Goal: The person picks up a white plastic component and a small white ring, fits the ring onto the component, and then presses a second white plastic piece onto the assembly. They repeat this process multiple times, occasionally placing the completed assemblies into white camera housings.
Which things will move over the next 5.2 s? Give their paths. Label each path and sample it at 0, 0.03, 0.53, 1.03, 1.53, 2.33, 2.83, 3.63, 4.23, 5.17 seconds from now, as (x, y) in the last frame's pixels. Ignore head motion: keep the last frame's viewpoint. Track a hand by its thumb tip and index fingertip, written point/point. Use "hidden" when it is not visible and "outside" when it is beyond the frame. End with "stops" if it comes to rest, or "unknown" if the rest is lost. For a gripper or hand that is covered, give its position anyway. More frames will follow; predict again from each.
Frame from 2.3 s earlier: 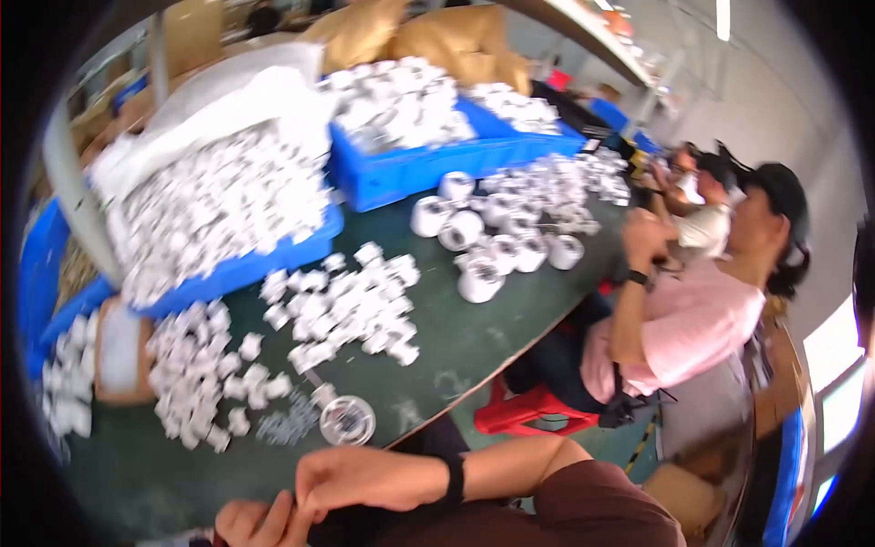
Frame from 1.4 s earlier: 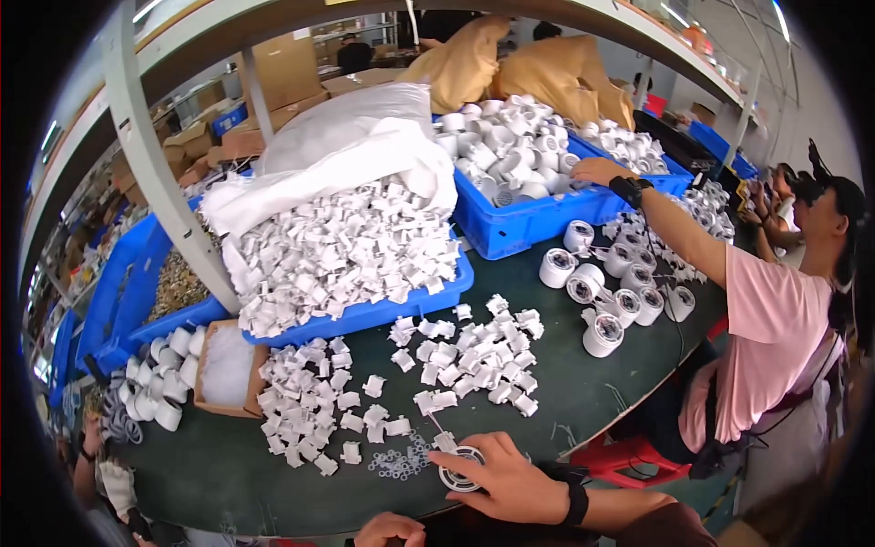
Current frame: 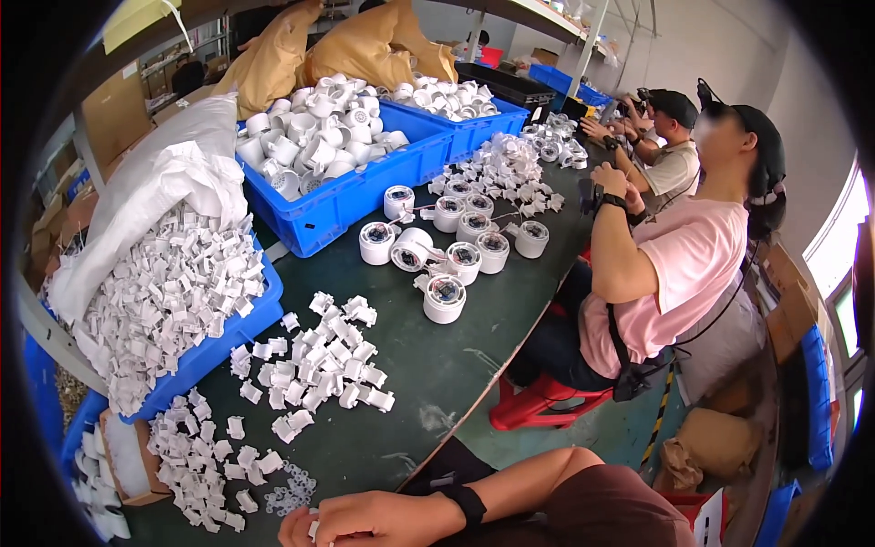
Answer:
white camera housing with wire: hidden hidden (346, 526) (346, 536) (340, 533) (348, 544) (342, 540) (330, 533) (338, 542) outside
small white plastic cover piece: hidden hidden hidden hidden hidden (327, 514) (322, 539) (325, 517) (323, 525) (324, 527)
left hand: (349, 538)/(308, 513) (347, 540)/(309, 515) (327, 522)/(322, 509) (334, 522)/(327, 514) (322, 522)/(322, 512) (323, 538)/(330, 523) (308, 542)/(297, 525) (317, 530)/(298, 500) (339, 527)/(311, 510) (332, 536)/(310, 528)
right hand: outside/(324, 541) outside/(324, 544) (340, 509)/(329, 505) (346, 518)/(334, 514) (297, 432)/(290, 421) (345, 519)/(307, 500) outside/(303, 535) (341, 530)/(314, 506) (349, 524)/(321, 511) (317, 481)/(313, 475)

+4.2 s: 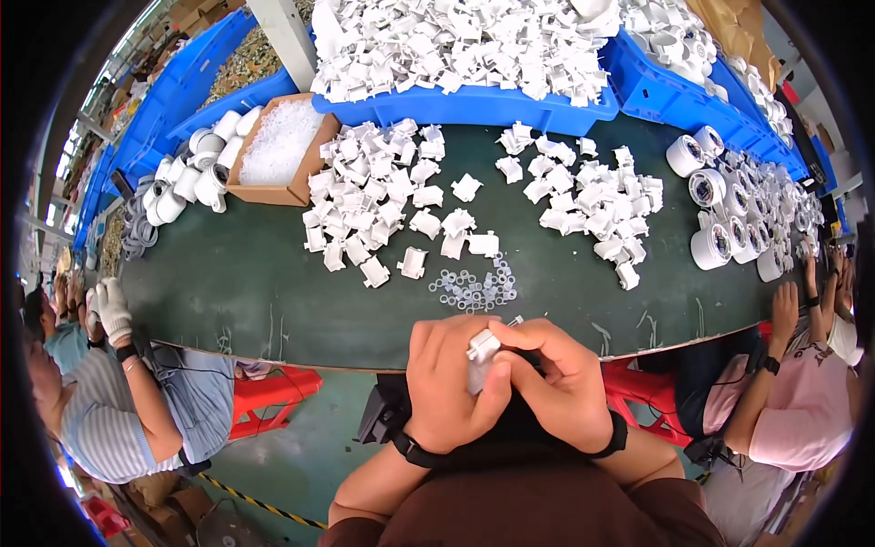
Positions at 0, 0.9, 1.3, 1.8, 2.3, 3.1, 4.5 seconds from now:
white camera housing with wire: (480, 372) (450, 365) (458, 366) (456, 364) (449, 369) (303, 318) hidden
white camera housing with wire: (711, 248) (711, 248) (711, 248) (711, 248) (711, 248) (711, 248) (475, 355)
left hand: (503, 359)/(490, 321) (465, 358)/(462, 337) (479, 363)/(477, 339) (474, 362)/(474, 340) (477, 358)/(470, 343) (319, 338)/(307, 319) (473, 360)/(450, 322)
right hand: (506, 361)/(498, 330) (505, 296)/(508, 289) (504, 364)/(498, 355) (487, 361)/(481, 352) (484, 347)/(478, 341) (545, 347)/(547, 332) (462, 371)/(457, 315)

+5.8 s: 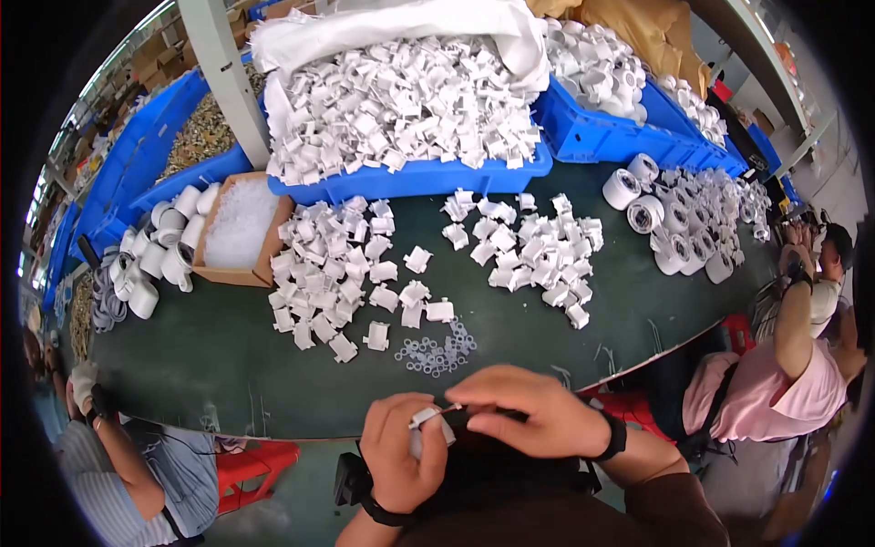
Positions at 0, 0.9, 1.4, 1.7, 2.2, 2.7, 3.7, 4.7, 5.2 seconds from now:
white camera housing with wire: (431, 435) (488, 448) (455, 449) (423, 433) (425, 426) (430, 423) (447, 438) (446, 433) (445, 428)
small white plastic cover piece: hidden (502, 397) (494, 404) (489, 408) (445, 411) (437, 408) (448, 418) hidden hidden
left hand: (435, 420)/(432, 408) (489, 435)/(492, 426) (468, 433)/(467, 418) (433, 416)/(430, 400) (424, 419)/(422, 379) (436, 425)/(430, 386) (449, 432)/(437, 414) (439, 426)/(429, 410) (445, 418)/(428, 406)
right hand: (480, 412)/(466, 390) (511, 381)/(506, 376) (492, 416)/(460, 404) (488, 423)/(476, 388) (451, 432)/(440, 394) (443, 428)/(441, 395) (481, 360)/(485, 351) (445, 428)/(435, 420) (434, 412)/(439, 411)

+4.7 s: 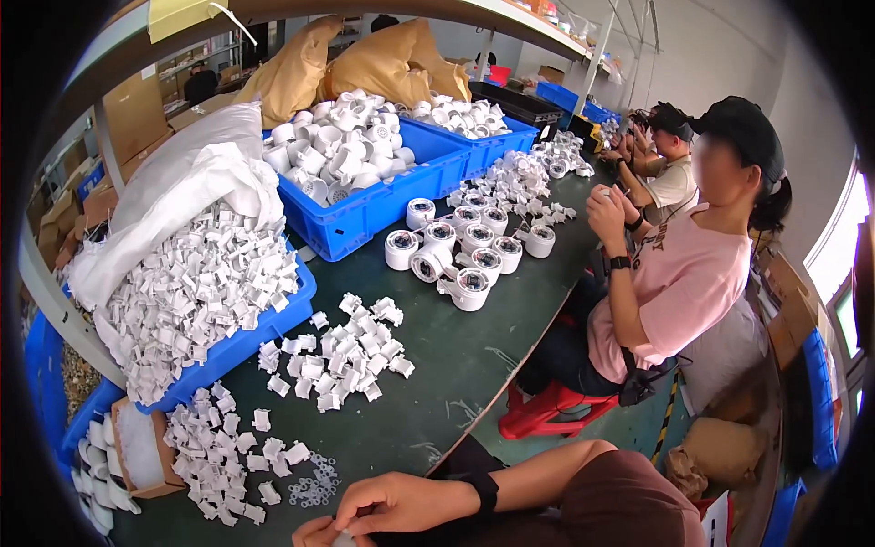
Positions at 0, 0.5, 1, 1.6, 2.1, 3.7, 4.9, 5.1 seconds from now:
white camera housing with wire: (343, 540) (340, 537) (326, 538) (151, 543) hidden hidden hidden hidden
white camera housing with wire: (470, 289) (470, 289) (470, 289) (470, 289) (475, 335) (350, 528) (367, 543) (371, 546)
white camera housing with wire: (431, 263) (431, 263) (431, 263) (431, 263) (455, 290) (429, 306) stops
small white plastic cover piece: hidden hidden hidden hidden hidden hidden (337, 504) (359, 502)
left hand: (358, 531)/(338, 525) (356, 523)/(334, 522) (346, 536)/(329, 534) outside/(200, 546) (310, 546)/outside (347, 525)/(335, 510) (357, 535)/(360, 523) (365, 538)/(369, 525)
right hand: (355, 532)/(345, 530) (341, 525)/(346, 522) (334, 533)/(335, 527) (456, 305)/(468, 266) (460, 348)/(470, 319) (351, 512)/(346, 508) (343, 503)/(348, 499) (366, 506)/(369, 502)

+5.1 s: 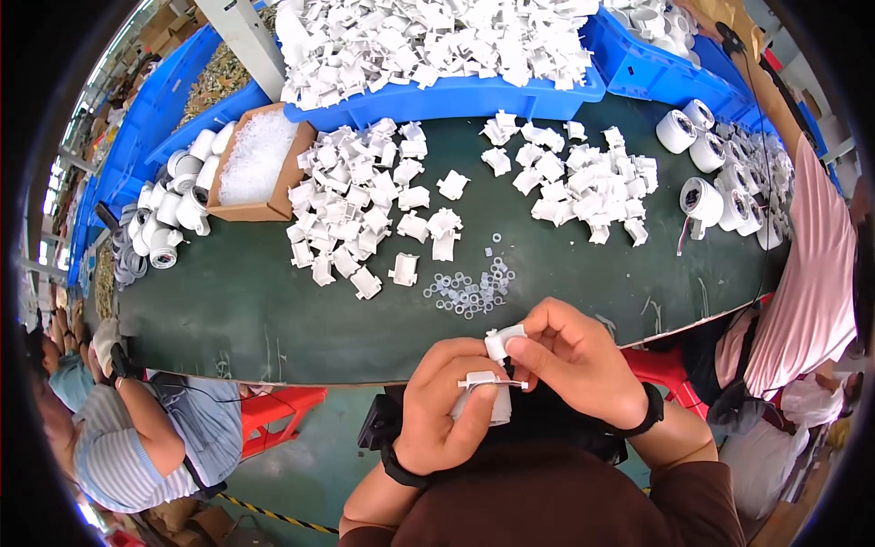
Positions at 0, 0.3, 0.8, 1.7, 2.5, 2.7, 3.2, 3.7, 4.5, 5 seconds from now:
white camera housing with wire: (484, 402) (479, 411) (457, 381) (454, 385) (475, 384) (485, 385) (486, 387) (477, 383) (230, 281) hidden
white camera housing with wire: (701, 201) (701, 201) (701, 201) (701, 201) (701, 201) (701, 201) (701, 201) (701, 201) (703, 204) (540, 366)
small white plastic cover piece: (505, 342) (504, 356) (486, 364) (457, 367) (489, 361) (499, 364) (497, 371) (491, 360) hidden hidden
left hand: (489, 389)/(499, 375) (487, 395)/(496, 384) (463, 363)/(465, 327) (469, 371)/(460, 346) (493, 368)/(482, 349) (495, 372)/(492, 355) (492, 378)/(487, 357) (489, 372)/(483, 364) (285, 335)/(233, 301) (535, 399)/(523, 321)
right hand: (512, 351)/(515, 348) (513, 374)/(493, 338) (493, 387)/(480, 338) (502, 358)/(488, 340) (536, 278)/(519, 271) (535, 376)/(522, 364) (511, 377)/(498, 362) (509, 362)/(491, 345) (686, 201)/(715, 184) (546, 400)/(529, 322)

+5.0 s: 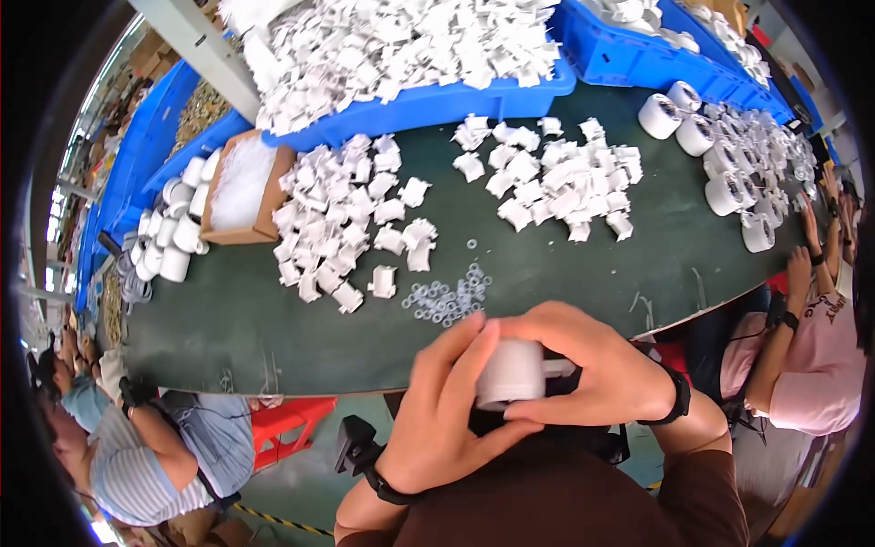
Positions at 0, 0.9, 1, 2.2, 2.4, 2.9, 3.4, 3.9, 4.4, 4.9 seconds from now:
white camera housing with wire: (510, 373) (408, 393) (409, 392) (458, 405) (445, 406) (403, 393) (411, 389) (415, 394) (432, 387) (430, 382)
small white plastic cover piece: hidden hidden hidden (504, 350) (478, 350) (447, 370) (436, 367) (441, 369) (459, 357) (454, 364)
small translucent ring: (472, 243) (472, 243) (472, 243) (472, 243) (472, 243) (472, 243) (472, 243) (472, 243) (477, 246) (455, 357)
left hand: (517, 404)/(492, 329) (436, 376)/(431, 352) (436, 376)/(433, 354) (481, 384)/(483, 374) (467, 387)/(468, 373) (427, 367)/(423, 341) (432, 387)/(435, 345) (445, 373)/(438, 351) (463, 366)/(451, 352) (460, 370)/(447, 350)
right hand: (525, 406)/(500, 329) (471, 376)/(461, 366) (471, 373)/(462, 364) (512, 358)/(496, 329) (488, 364)/(462, 330) (460, 391)/(437, 348) (443, 390)/(441, 353) (515, 313)/(496, 299) (492, 251)/(483, 244) (474, 366)/(460, 356)

